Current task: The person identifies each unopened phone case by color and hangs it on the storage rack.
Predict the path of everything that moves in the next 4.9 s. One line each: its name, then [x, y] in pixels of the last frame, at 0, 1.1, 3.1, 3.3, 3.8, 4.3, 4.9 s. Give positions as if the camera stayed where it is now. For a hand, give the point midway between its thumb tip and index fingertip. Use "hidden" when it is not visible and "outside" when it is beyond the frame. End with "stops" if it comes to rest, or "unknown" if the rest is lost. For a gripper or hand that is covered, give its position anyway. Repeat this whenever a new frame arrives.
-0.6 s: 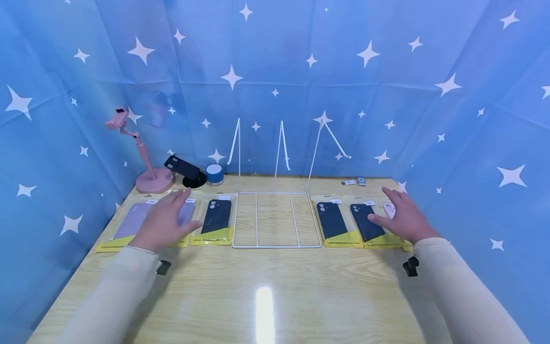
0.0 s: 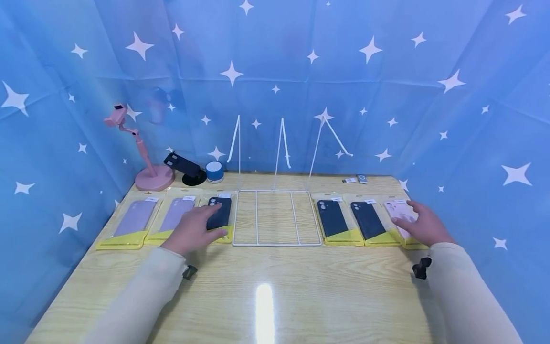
pink phone case in yellow package: [402, 219] [404, 219] [417, 202] [415, 197] [391, 185] [365, 180] [358, 185]
left hand: [230, 218] [248, 227] unknown
right hand: [408, 210] [415, 221] [432, 204] [428, 198] [405, 188] [380, 188] [375, 198]

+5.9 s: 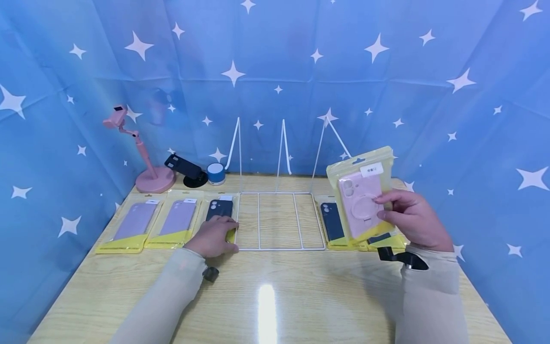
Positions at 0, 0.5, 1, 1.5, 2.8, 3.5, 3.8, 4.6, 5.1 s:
pink phone case in yellow package: [363, 196] [355, 191] [346, 187] [340, 183] [329, 165] [326, 156] [327, 151] [323, 146] [323, 146]
right hand: [381, 208] [373, 202] [364, 196] [358, 193] [343, 179] [338, 170] [341, 169] [366, 181] [382, 200]

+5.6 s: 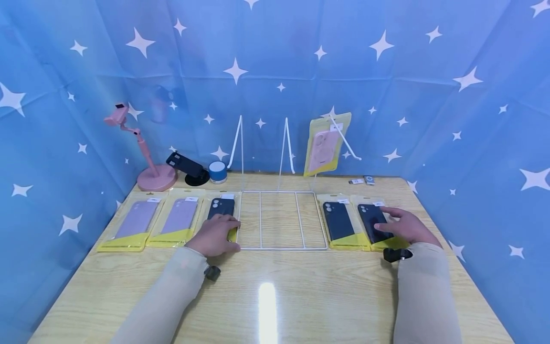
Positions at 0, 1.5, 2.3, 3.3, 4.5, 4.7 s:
black phone case in yellow package: [376, 224] [376, 221] [380, 216] [355, 198] [314, 209] [309, 208]
right hand: [385, 216] [385, 220] [394, 215] [370, 203] [334, 220] [330, 219]

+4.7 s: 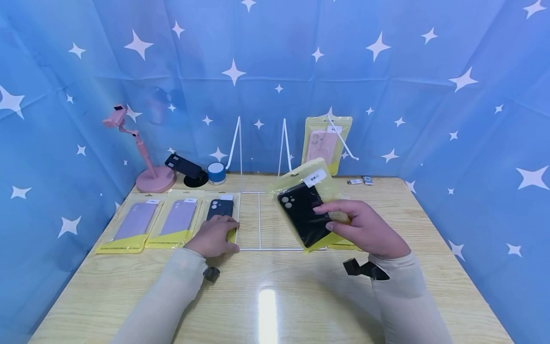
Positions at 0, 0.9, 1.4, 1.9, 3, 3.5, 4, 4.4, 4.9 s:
black phone case in yellow package: [307, 207] [299, 200] [295, 193] [290, 184] [287, 165] [287, 158] [284, 150] stops
right hand: [328, 219] [318, 212] [310, 204] [304, 193] [299, 170] [299, 165] [312, 175] [336, 182] [352, 190]

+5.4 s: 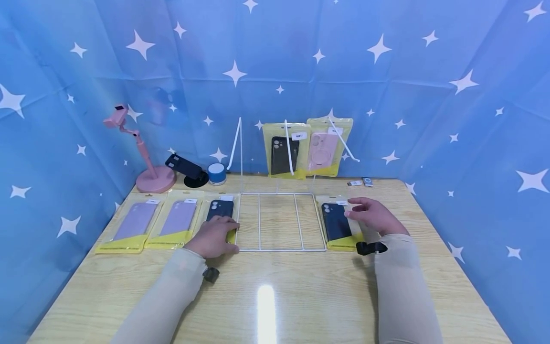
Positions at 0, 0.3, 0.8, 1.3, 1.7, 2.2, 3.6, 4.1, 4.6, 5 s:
black phone case in yellow package: [339, 223] [339, 223] [340, 222] [340, 221] [339, 220] [339, 218] [345, 207] hidden [328, 199] [324, 203]
right hand: [354, 207] [353, 212] [348, 217] [346, 218] [345, 218] [345, 218] [349, 213] [341, 207] [335, 209] [333, 215]

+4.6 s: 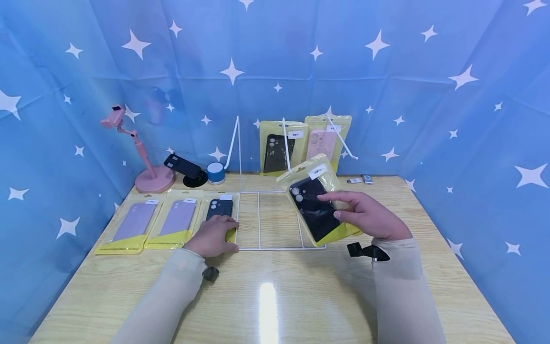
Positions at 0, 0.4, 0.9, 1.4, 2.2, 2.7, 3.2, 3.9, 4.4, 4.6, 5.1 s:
black phone case in yellow package: [315, 202] [312, 205] [305, 207] [298, 200] [292, 189] [290, 179] [287, 169] [285, 158] [285, 154] stops
right hand: [334, 207] [332, 213] [325, 216] [316, 209] [306, 199] [305, 189] [300, 179] [296, 169] [303, 174] [311, 181] [323, 220]

